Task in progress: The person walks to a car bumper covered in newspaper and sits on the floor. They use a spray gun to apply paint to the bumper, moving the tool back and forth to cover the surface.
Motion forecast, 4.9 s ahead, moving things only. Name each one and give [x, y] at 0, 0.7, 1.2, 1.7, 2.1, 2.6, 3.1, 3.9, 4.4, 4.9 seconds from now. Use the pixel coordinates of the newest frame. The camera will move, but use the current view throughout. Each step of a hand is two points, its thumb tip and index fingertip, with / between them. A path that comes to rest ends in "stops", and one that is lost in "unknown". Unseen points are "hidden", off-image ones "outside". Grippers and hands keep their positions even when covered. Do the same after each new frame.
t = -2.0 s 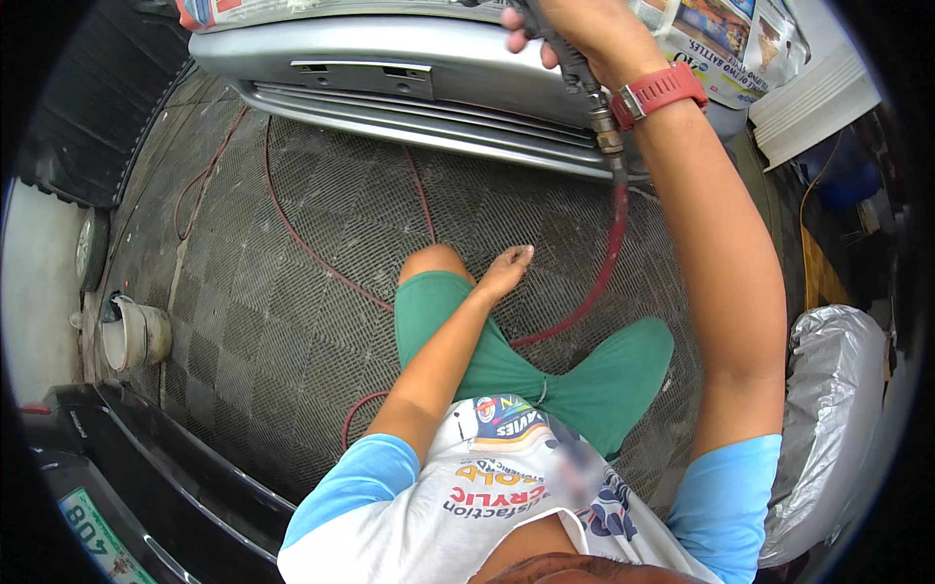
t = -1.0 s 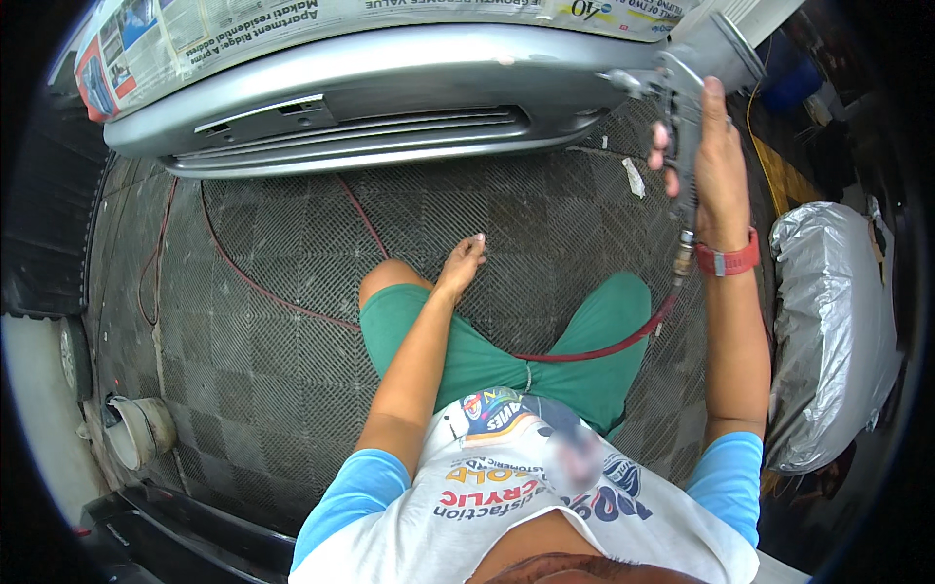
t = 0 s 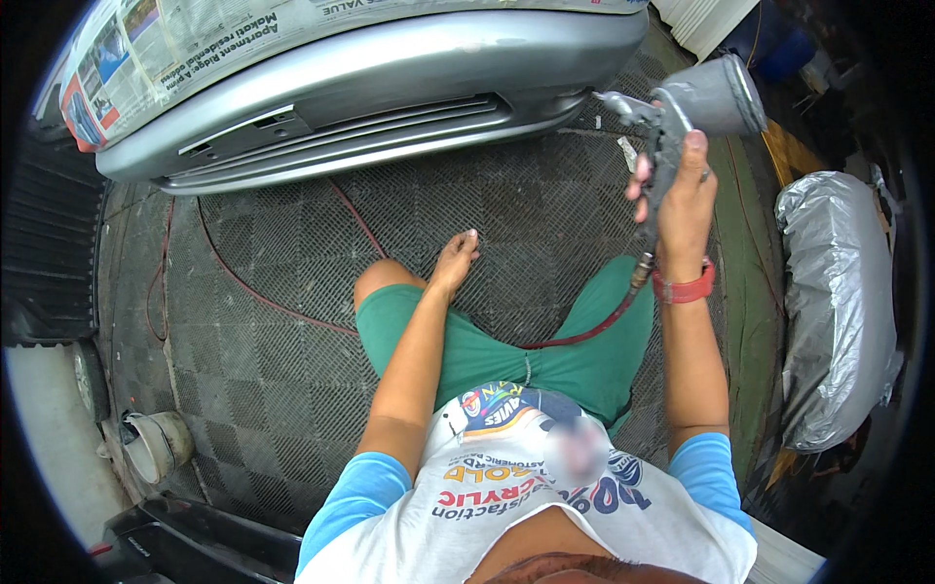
silver paint spray gun: [672, 120] [565, 142] [666, 157] [654, 69] [597, 32] [711, 69] [747, 98] [691, 146] [662, 159] [689, 136]
red air hose: [596, 330] [540, 332] [567, 323] [553, 328] [567, 307] [666, 286] [663, 259] [617, 283] [675, 280] [695, 236]
left hand: [473, 229]/[472, 236] [474, 232]/[474, 239] [520, 236]/[535, 230] [629, 225]/[641, 228] [600, 183]/[625, 184] [585, 284]/[577, 293] [563, 289]/[529, 301] [502, 338]/[457, 351] [502, 298]/[465, 287] [639, 180]/[632, 167]
right hand: [696, 129]/[643, 129] [574, 164]/[549, 141] [689, 172]/[643, 154] [672, 51]/[610, 92] outside/[562, 21] [729, 42]/[695, 53] [774, 94]/[736, 80] [702, 163]/[678, 137] [681, 172]/[645, 150] [707, 146]/[670, 132]

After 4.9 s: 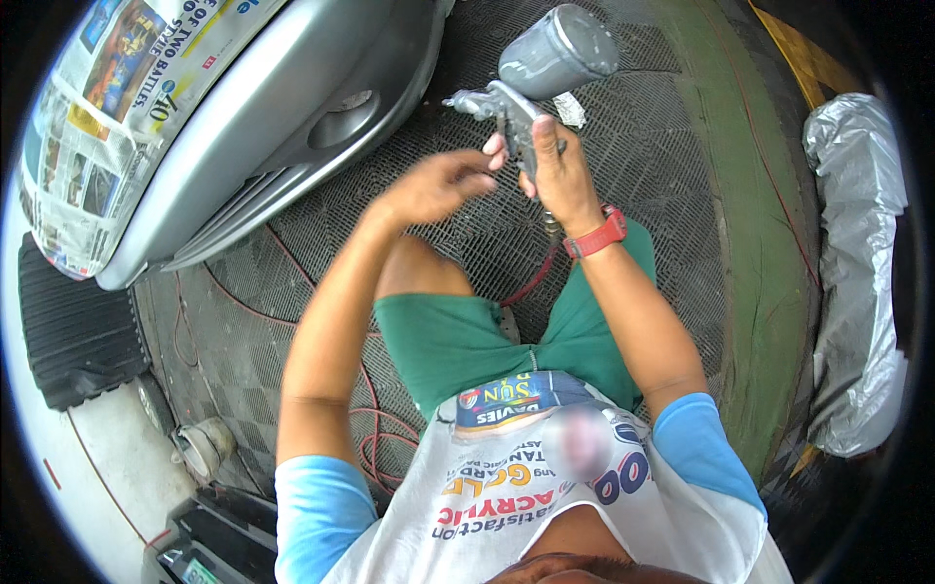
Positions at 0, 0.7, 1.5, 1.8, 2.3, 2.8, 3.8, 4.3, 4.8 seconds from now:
silver paint spray gun: [517, 105] [508, 63] [541, 22] [566, 23] [569, 38] [528, 50] [502, 63] [534, 34] [532, 31]
red air hose: [529, 286] [540, 216] [561, 156] [585, 151] [581, 171] [547, 207] [540, 221] [557, 179] [564, 189]
left hand: [483, 184]/[484, 160] [513, 166]/[506, 132] [425, 13]/outside [441, 57]/[433, 23] [444, 42]/[436, 9] [411, 137]/[416, 106] [376, 172]/[386, 148] [412, 10]/outside [422, 113]/[421, 70]
right hand: [543, 117]/[497, 104] [534, 52]/[490, 75] [574, 16]/[517, 29] [588, 18]/[539, 24] [594, 33]/[544, 42] [546, 41]/[505, 60] [521, 48]/[483, 73] [556, 24]/[508, 41] [559, 23]/[503, 39]

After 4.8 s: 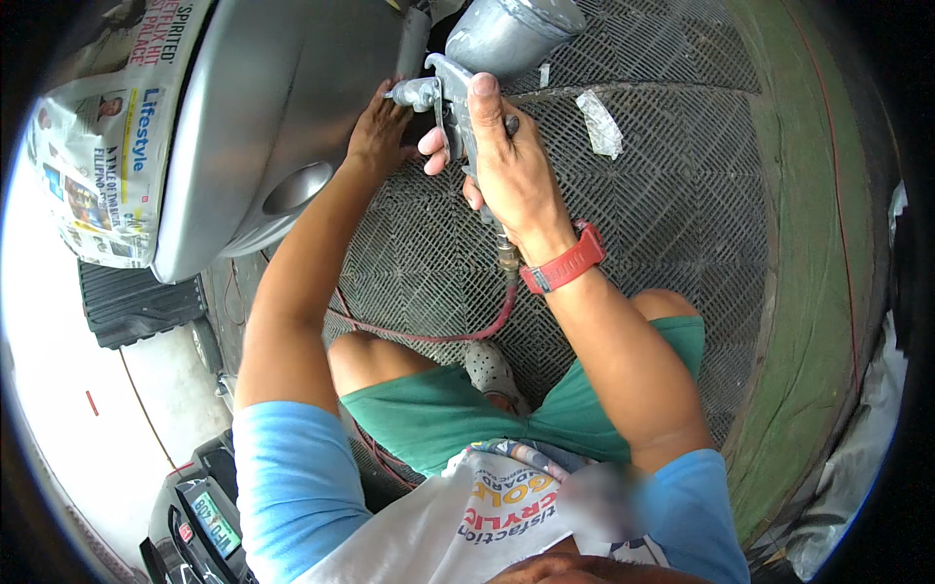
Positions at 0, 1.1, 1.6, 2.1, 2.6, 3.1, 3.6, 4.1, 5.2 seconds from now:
silver paint spray gun: [456, 85] [402, 121] [440, 90] [415, 136] [404, 159] [382, 183] [397, 172] [416, 148] [436, 156]
red air hose: [453, 337] [445, 326] [441, 328] [465, 337] [460, 348] [440, 345] [449, 347] [462, 341] [475, 356]
left hand: [413, 142]/[411, 91] [357, 192]/[338, 129] [341, 11]/outside [395, 209]/[385, 157] [395, 166]/[330, 173] [381, 198]/[321, 174] [285, 223]/[302, 223] [363, 170]/[354, 190] [339, 227]/[360, 203]
right hand: [478, 76]/[433, 93] [418, 117]/[385, 122] [470, 83]/[418, 104] [421, 126]/[406, 143] [401, 155]/[398, 170] [380, 183]/[378, 189] [399, 169]/[394, 184] [426, 139]/[410, 164] [440, 141]/[426, 172]

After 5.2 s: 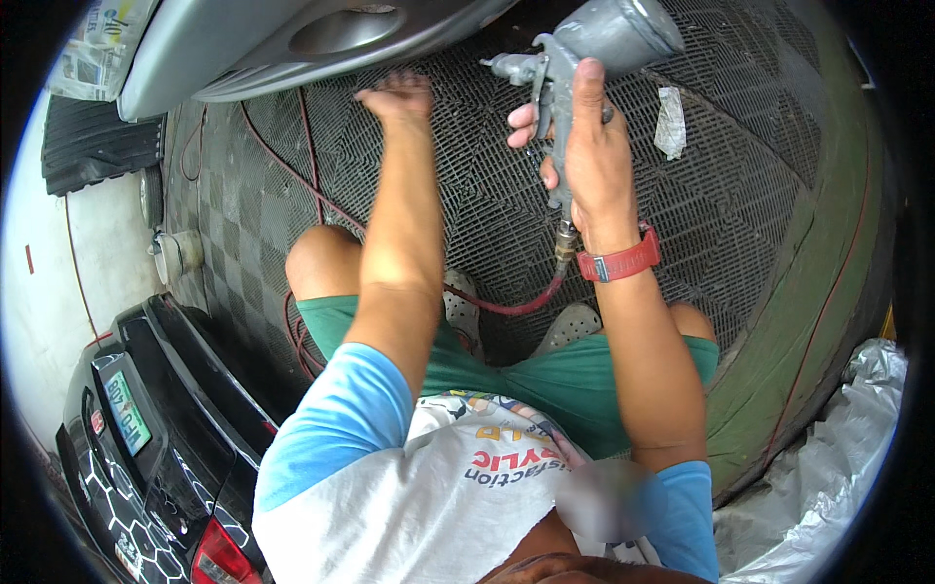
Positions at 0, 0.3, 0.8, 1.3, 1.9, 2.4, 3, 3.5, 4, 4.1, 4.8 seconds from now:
silver paint spray gun: [562, 70] [533, 80] [512, 76] [481, 86] [615, 60] [711, 72] [689, 21] [684, 18] outside outside outside
red air hose: [508, 310] [513, 308] [486, 292] [460, 301] [478, 283] [560, 281] [592, 255] [547, 241] [480, 226] [479, 227] [519, 240]
left hand: [353, 96]/[383, 79] [364, 63]/[402, 30] [446, 56]/[395, 49] [368, 72]/[333, 73] [507, 45]/[491, 13] outside outside outside outside outside outside
right hand: [591, 61]/[528, 79] [553, 72]/[506, 84] [514, 78]/[498, 68] [481, 89]/[472, 83] [637, 59]/[589, 56] [742, 92]/[670, 54] [720, 46]/[653, 5] [706, 30]/[657, 6] outside outside outside

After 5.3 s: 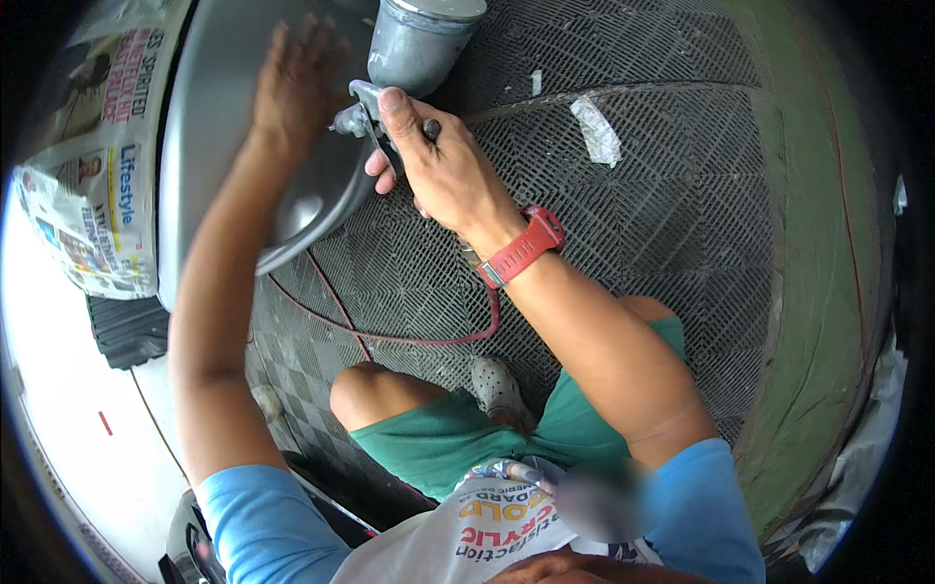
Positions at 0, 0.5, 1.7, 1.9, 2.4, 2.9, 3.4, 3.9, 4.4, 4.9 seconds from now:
silver paint spray gun: [374, 105] [385, 116] [440, 98] [436, 124] [463, 129] [450, 134] [445, 134] [443, 151] [414, 174] [371, 230]
red air hose: [446, 342] [435, 363] [434, 366] [449, 373] [463, 382] [450, 373] [439, 379] [446, 396] [474, 379] [436, 396]
left hand: [339, 83]/[330, 36] [352, 197]/[367, 155] [388, 112]/[387, 67] [405, 164]/[408, 129] [407, 63]/[406, 35] [390, 178]/[398, 148] [361, 242]/[364, 214] [419, 139]/[415, 109] [373, 190]/[381, 144] [273, 277]/[273, 244]
right hand: [380, 93]/[366, 115] [392, 102]/[371, 116] [453, 84]/[427, 111] [439, 109]/[429, 133] [476, 113]/[447, 142] [457, 117]/[437, 155] [454, 114]/[431, 152] [455, 130]/[429, 169] [415, 161]/[410, 192] [367, 236]/[382, 228]

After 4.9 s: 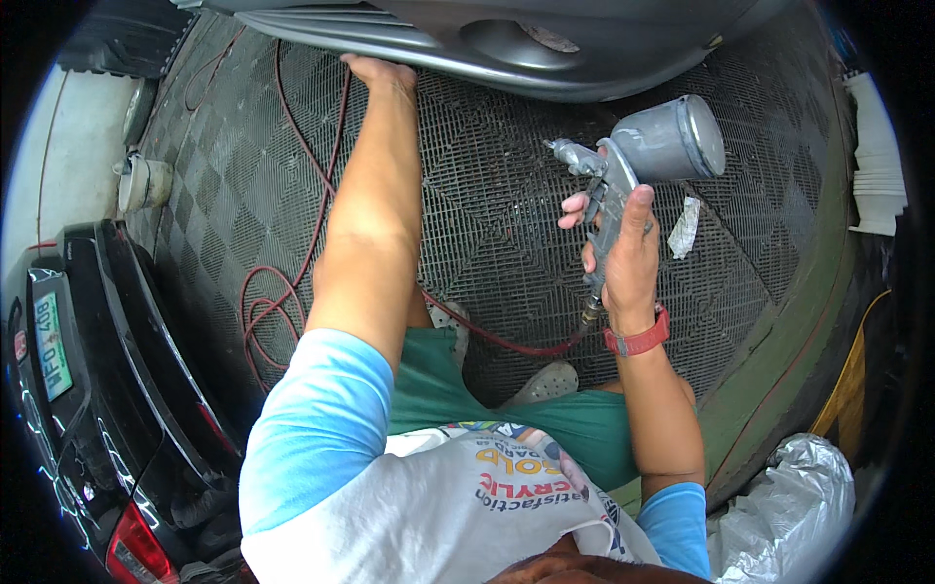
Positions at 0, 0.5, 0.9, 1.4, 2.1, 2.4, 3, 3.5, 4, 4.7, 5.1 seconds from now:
silver paint spray gun: [618, 164] [630, 155] [638, 163] [635, 146] [563, 155] [560, 187] [501, 222] [551, 220] [539, 183] [551, 187] [502, 145]
red air hose: [526, 350] [530, 351] [537, 373] [531, 364] [475, 343] [422, 329] [375, 336] [383, 353] [390, 321] [393, 313] [376, 318]
left hand: [339, 54]/[369, 25] [541, 89]/[504, 73] [531, 106]/[496, 79] [546, 119]/[551, 57] [512, 54]/[454, 35] [416, 3]/outside [479, 101]/[475, 57] [479, 204]/[503, 201] [465, 245]/[484, 259] [478, 259]/[492, 257] [453, 246]/[471, 241]
right hand: [651, 183]/[597, 158] [660, 173]/[599, 161] [668, 182]/[602, 163] [665, 162]/[592, 144] [594, 196]/[547, 144] [578, 268]/[569, 165] [457, 292]/[537, 213] [555, 252]/[555, 216] [534, 191]/[520, 172] [547, 201]/[529, 184] [487, 161]/[471, 158]

